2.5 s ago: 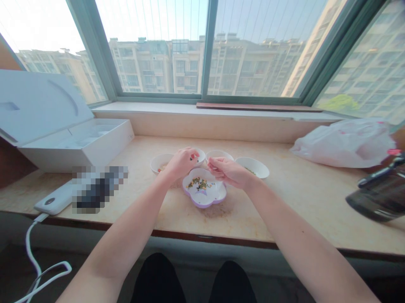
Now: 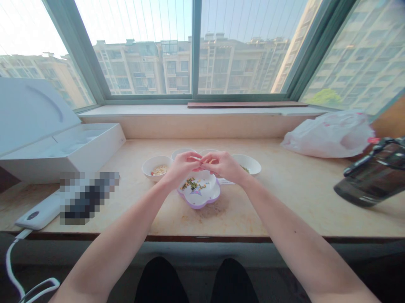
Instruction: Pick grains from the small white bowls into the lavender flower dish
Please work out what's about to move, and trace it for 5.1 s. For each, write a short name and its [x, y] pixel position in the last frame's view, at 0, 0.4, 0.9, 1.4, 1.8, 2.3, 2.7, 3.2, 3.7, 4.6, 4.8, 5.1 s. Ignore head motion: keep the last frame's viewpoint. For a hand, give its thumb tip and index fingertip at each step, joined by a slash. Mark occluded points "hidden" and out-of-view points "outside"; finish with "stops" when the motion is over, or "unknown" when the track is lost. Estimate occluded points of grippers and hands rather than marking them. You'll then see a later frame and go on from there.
pinch of small grains: [201, 162] [202, 160] [217, 155] [216, 154] hidden hidden hidden hidden hidden hidden hidden hidden
pinch of small grains: hidden hidden hidden hidden hidden [200, 158] [203, 158] [214, 151] [238, 162] hidden hidden hidden
left hand: [203, 164]/[204, 160] [202, 164]/[203, 162] [192, 186]/[195, 191] [197, 183]/[199, 190] [195, 180]/[199, 186] [203, 162]/[198, 159] [205, 162]/[199, 160] [206, 172]/[207, 172] [204, 186]/[205, 190] [207, 165]/[201, 168] [205, 162]/[199, 166] [207, 159]/[202, 164]
right hand: [199, 167]/[199, 166] [203, 161]/[202, 163] [217, 157]/[215, 159] [213, 156]/[213, 159] [212, 157]/[212, 159] [209, 153]/[209, 156] [200, 163]/[200, 161] [213, 151]/[213, 155] [239, 164]/[239, 165] [218, 158]/[219, 161] [206, 165]/[208, 165] [202, 164]/[203, 158]

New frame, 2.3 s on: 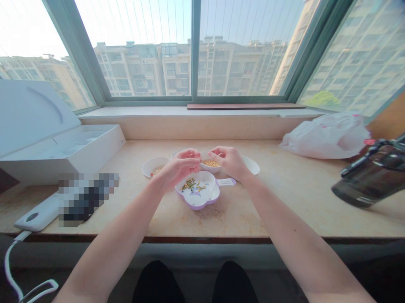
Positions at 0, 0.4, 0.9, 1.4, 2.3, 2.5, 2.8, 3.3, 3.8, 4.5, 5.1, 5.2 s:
pinch of small grains: [200, 159] [202, 160] [213, 152] [237, 163] hidden hidden hidden hidden hidden hidden hidden hidden
pinch of small grains: hidden hidden hidden hidden [204, 161] [203, 159] [204, 158] [202, 158] [233, 150] hidden hidden hidden
left hand: [202, 163]/[198, 160] [205, 163]/[199, 161] [206, 173]/[207, 173] [204, 187]/[205, 191] [206, 166]/[201, 169] [204, 163]/[199, 167] [206, 160]/[201, 165] [207, 160]/[201, 164] [205, 183]/[207, 186] [207, 184]/[206, 188] [201, 150]/[196, 155] [197, 149]/[194, 152]
right hand: [209, 155]/[208, 157] [200, 164]/[200, 162] [213, 152]/[212, 156] [238, 165]/[239, 166] [218, 159]/[218, 162] [205, 166]/[207, 166] [202, 165]/[202, 160] [202, 161]/[200, 162] [235, 151]/[233, 154] [233, 160]/[233, 162] [220, 154]/[220, 156] [216, 153]/[215, 156]

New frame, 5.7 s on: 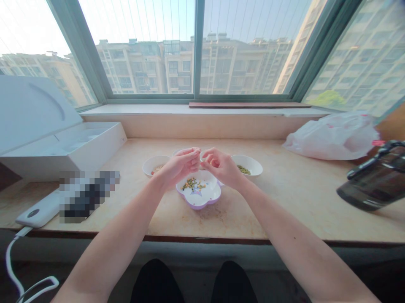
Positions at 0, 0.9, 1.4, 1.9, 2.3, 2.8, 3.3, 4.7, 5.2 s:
pinch of small grains: [200, 151] [208, 157] hidden hidden hidden hidden hidden hidden hidden
left hand: [203, 154]/[196, 160] [209, 165]/[205, 170] [202, 180]/[201, 185] [202, 181]/[201, 185] [210, 171]/[207, 177] [210, 159]/[202, 165] [208, 161]/[201, 164] [204, 184]/[200, 190] [210, 162]/[205, 168]
right hand: [199, 164]/[202, 161] [207, 153]/[207, 156] [234, 158]/[235, 161] [233, 159]/[234, 162] [228, 154]/[230, 156] [211, 153]/[210, 153] [201, 161]/[202, 161] [230, 158]/[234, 161] [204, 161]/[200, 162]

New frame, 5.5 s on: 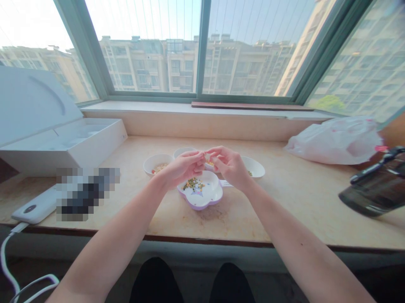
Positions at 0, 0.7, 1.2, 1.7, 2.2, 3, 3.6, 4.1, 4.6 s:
left hand: [209, 155]/[202, 163] [211, 159]/[204, 166] [199, 188]/[202, 191] [202, 187]/[201, 189] [214, 168]/[209, 172] [212, 162]/[205, 164] [196, 184]/[196, 189] [198, 186]/[196, 191] [205, 181]/[201, 186]
right hand: [210, 158]/[205, 156] [208, 157]/[208, 158] [239, 167]/[240, 170] [236, 164]/[234, 166] [227, 154]/[226, 156] [204, 163]/[206, 162] [239, 166]/[239, 168] [241, 170]/[240, 170] [240, 165]/[240, 167]

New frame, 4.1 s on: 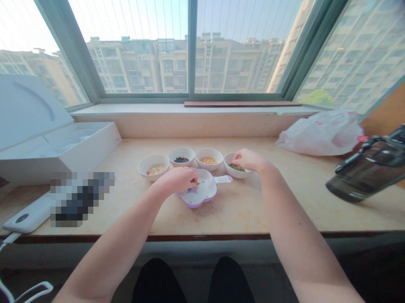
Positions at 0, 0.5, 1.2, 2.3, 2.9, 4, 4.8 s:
left hand: [194, 184]/[192, 190] [200, 179]/[196, 185] [199, 156]/[193, 163] [194, 179]/[195, 184] [195, 178]/[194, 184] [205, 159]/[197, 165] [197, 181]/[198, 186]
right hand: [234, 166]/[234, 166] [233, 161]/[233, 164] [197, 165]/[199, 163] [234, 153]/[232, 156] [236, 161]/[234, 162] [199, 161]/[200, 161] [209, 150]/[210, 161]

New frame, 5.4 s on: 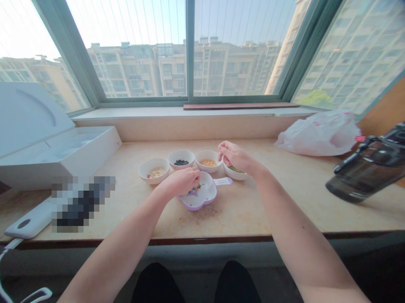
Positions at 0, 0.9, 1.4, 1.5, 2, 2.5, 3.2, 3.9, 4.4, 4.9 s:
left hand: [201, 181]/[197, 187] [207, 161]/[201, 168] [204, 160]/[200, 170] [204, 168]/[203, 175] [199, 183]/[199, 188] [198, 180]/[197, 186] [206, 161]/[201, 169] [205, 160]/[199, 167] [204, 178]/[203, 184] [201, 186]/[201, 191]
right hand: [219, 148]/[220, 154] [200, 167]/[200, 162] [202, 159]/[203, 160] [209, 149]/[209, 152] [228, 147]/[229, 148] [235, 158]/[236, 162] [211, 153]/[212, 158] [199, 163]/[200, 163] [205, 156]/[202, 157] [226, 146]/[227, 150]

